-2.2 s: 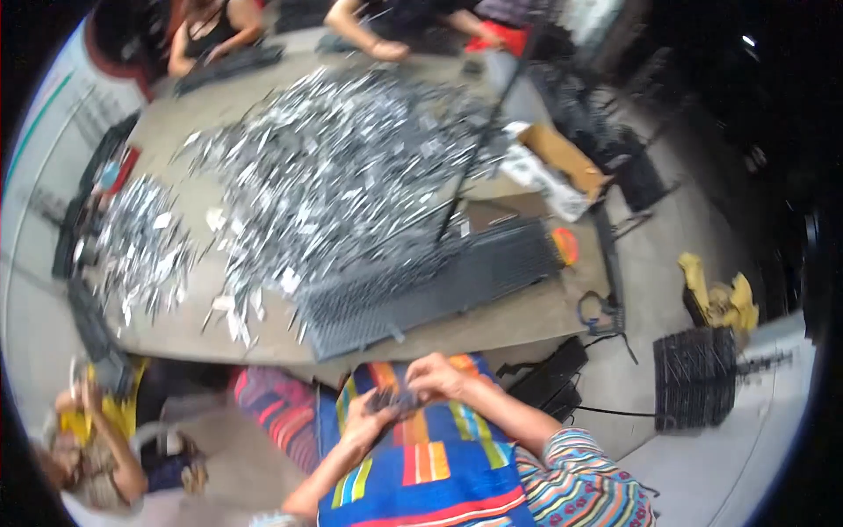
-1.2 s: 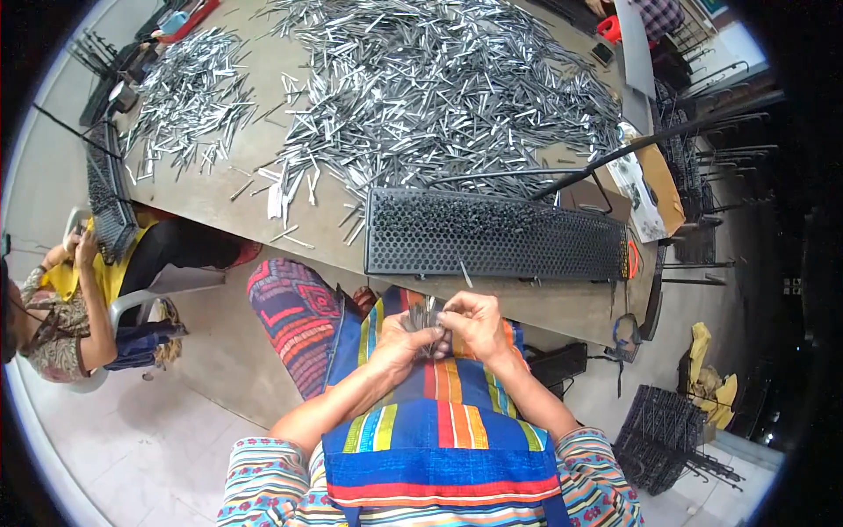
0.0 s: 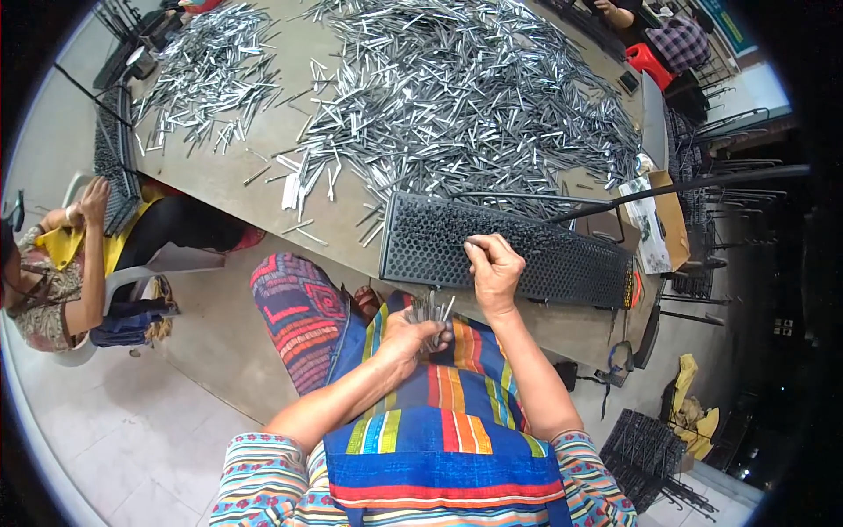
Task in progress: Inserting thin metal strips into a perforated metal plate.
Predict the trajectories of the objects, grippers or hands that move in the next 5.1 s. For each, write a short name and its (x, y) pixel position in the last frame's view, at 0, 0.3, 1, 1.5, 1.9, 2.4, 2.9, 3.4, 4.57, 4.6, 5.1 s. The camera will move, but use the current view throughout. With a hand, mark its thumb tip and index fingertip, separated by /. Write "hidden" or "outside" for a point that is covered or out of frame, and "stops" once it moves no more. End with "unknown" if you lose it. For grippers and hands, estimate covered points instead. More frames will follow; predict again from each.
bundle of thin metal strips: (429, 319) (427, 314) (430, 304) (426, 308) (415, 315) (437, 322) (449, 326) stops
left hand: (442, 325)/(441, 315) (441, 319)/(437, 309) (444, 310)/(445, 304) (441, 312)/(443, 306) (428, 322)/(427, 312) (447, 329)/(445, 320) (456, 340)/(457, 331) (458, 345)/(458, 339) (454, 341)/(457, 332) stops
right hand: (470, 245)/(471, 242) (467, 237)/(468, 233) (455, 288)/(456, 288) (476, 242)/(478, 239) (453, 249)/(456, 245) (517, 293)/(524, 292) (513, 289)/(523, 294) stops

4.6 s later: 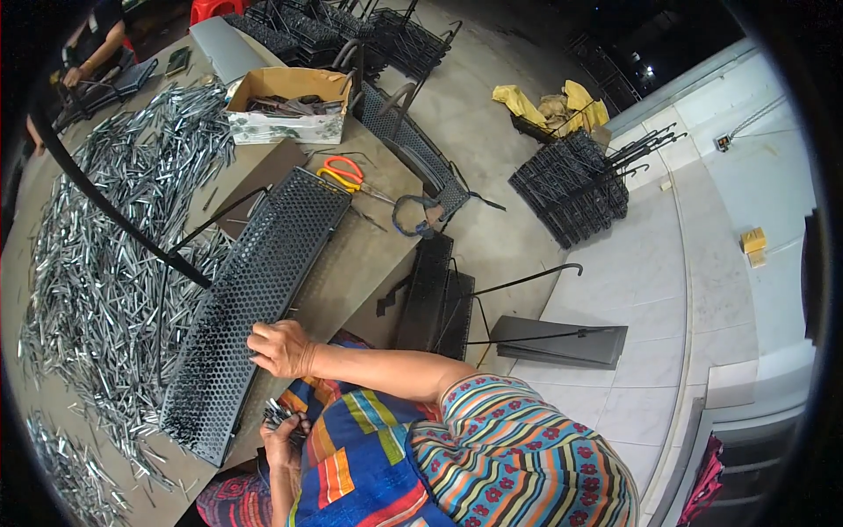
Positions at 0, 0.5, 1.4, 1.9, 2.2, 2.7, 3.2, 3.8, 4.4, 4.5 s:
right hand: (256, 359)/(258, 348) (257, 360)/(260, 348) (257, 361)/(258, 348) (256, 359)/(259, 347) (256, 362)/(261, 350) (338, 362)/(330, 341) (538, 285)/(538, 280) (489, 319)/(490, 314) (304, 398)/(298, 385) (309, 400)/(304, 388)

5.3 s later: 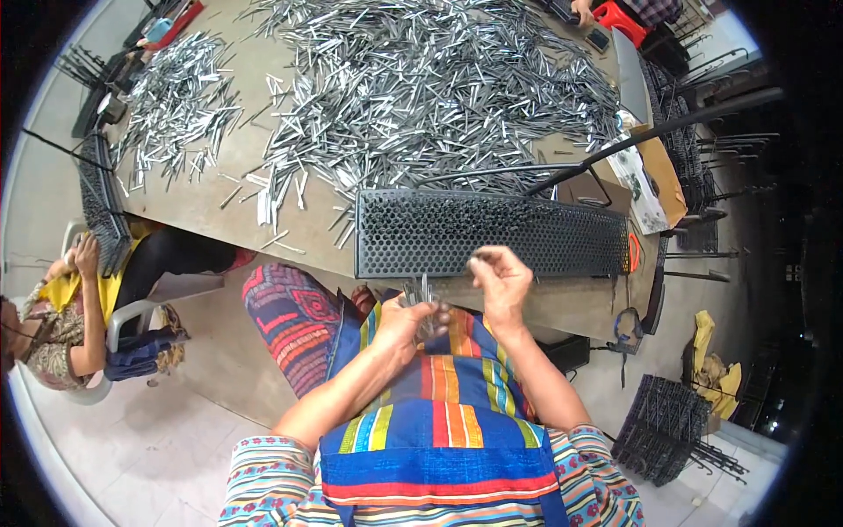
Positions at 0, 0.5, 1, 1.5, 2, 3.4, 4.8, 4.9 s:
bundle of thin metal strips: (421, 303) (420, 293) (430, 299) (421, 297) (422, 300) (409, 292) (388, 315) (390, 315)
thin metal strip: hidden hidden (449, 293) (449, 285) (473, 227) hidden hidden hidden
left hand: (438, 304)/(438, 299) (437, 296)/(436, 290) (443, 302)/(445, 296) (434, 298)/(437, 295) (433, 305)/(436, 300) (424, 297)/(426, 290) (404, 307)/(403, 301) (405, 308)/(405, 301)
right hand: (472, 262)/(473, 257) (452, 235)/(452, 228) (448, 286)/(449, 283) (461, 273)/(463, 269) (474, 231)/(478, 225) (438, 283)/(436, 275) (382, 299)/(376, 283) (388, 299)/(383, 287)

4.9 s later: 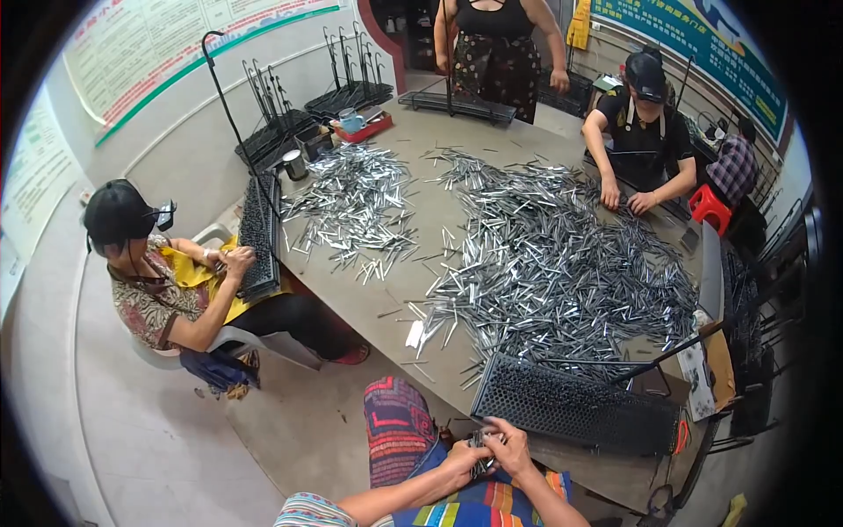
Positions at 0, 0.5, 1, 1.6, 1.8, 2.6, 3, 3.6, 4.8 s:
thin metal strip: hidden (502, 439) (514, 451) (521, 448) (521, 449) (498, 463) hidden hidden (513, 452)
left hand: (495, 449)/(497, 444) (496, 453)/(498, 451) (494, 461)/(497, 458) (492, 474)/(495, 469) (486, 469)/(489, 463) (496, 454)/(496, 453) (499, 458)/(499, 457) (500, 462)/(500, 460) (488, 471)/(489, 467)
right hand: (488, 437)/(486, 428) (498, 445)/(498, 446) (522, 439)/(521, 439) (533, 439)/(533, 440) (533, 439)/(532, 441) (504, 450)/(502, 450) (501, 451)/(500, 451) (506, 451)/(505, 451) (530, 437)/(528, 437)

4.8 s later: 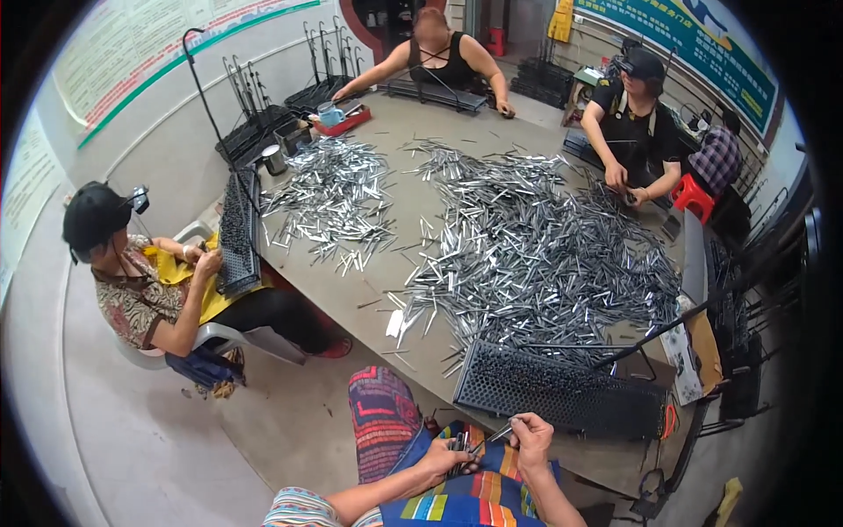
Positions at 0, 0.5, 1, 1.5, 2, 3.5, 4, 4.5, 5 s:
bundle of thin metal strips: (462, 451) (454, 442) (458, 421) (457, 415) (455, 415) (468, 417) (470, 414) (472, 420) (475, 462)
thin metal strip: (497, 435) (504, 404) (487, 376) hidden hidden hidden hidden hidden hidden
thin metal strip: hidden hidden hidden hidden hidden hidden hidden (493, 409) (507, 379)
left hand: (473, 456)/(475, 451) (467, 448)/(467, 440) (468, 422)/(467, 415) (467, 414)/(467, 407) (466, 414)/(467, 408) (480, 415)/(479, 411) (480, 416)/(480, 411) (486, 423)/(488, 418) (480, 469)/(485, 465)
right hand: (513, 419)/(511, 420) (513, 397)/(511, 394) (491, 379)/(491, 374) (490, 383)/(490, 377) (494, 383)/(493, 378) (489, 402)/(491, 394) (499, 382)/(501, 376) (502, 396)/(502, 397) (510, 381)/(511, 380)

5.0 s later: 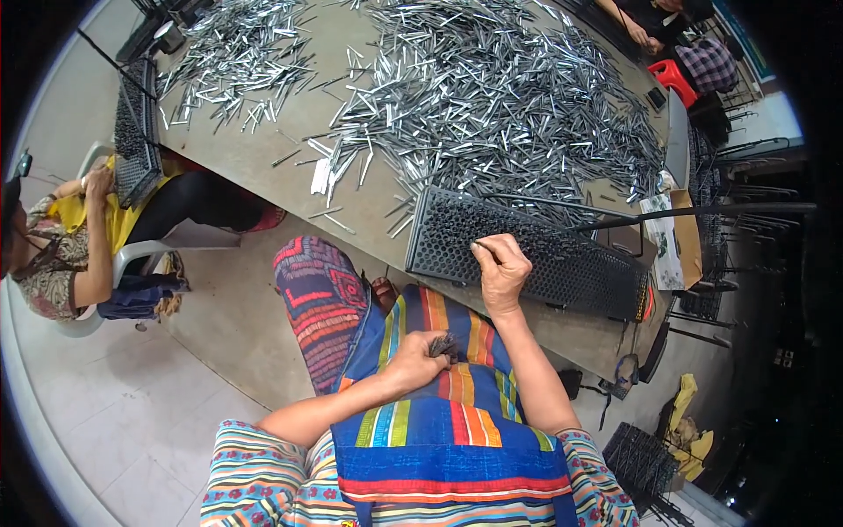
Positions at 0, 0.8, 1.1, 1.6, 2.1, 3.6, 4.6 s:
bundle of thin metal strips: (443, 348) (430, 298) (429, 299) (425, 300) (438, 296) (453, 306) (449, 299)
thin metal strip: hidden hidden hidden hidden hidden (464, 298) (489, 250)
left hand: (449, 357)/(455, 352) (446, 300)/(445, 293) (445, 301)/(444, 294) (441, 302)/(440, 295) (456, 298)/(457, 290) (469, 311)/(472, 307) (462, 306)/(465, 298)
right hand: (478, 245)/(480, 243) (478, 254)/(478, 246) (476, 249)/(477, 239) (474, 246)/(473, 241) (461, 284)/(462, 283) (470, 286)/(471, 287) (492, 253)/(496, 248)

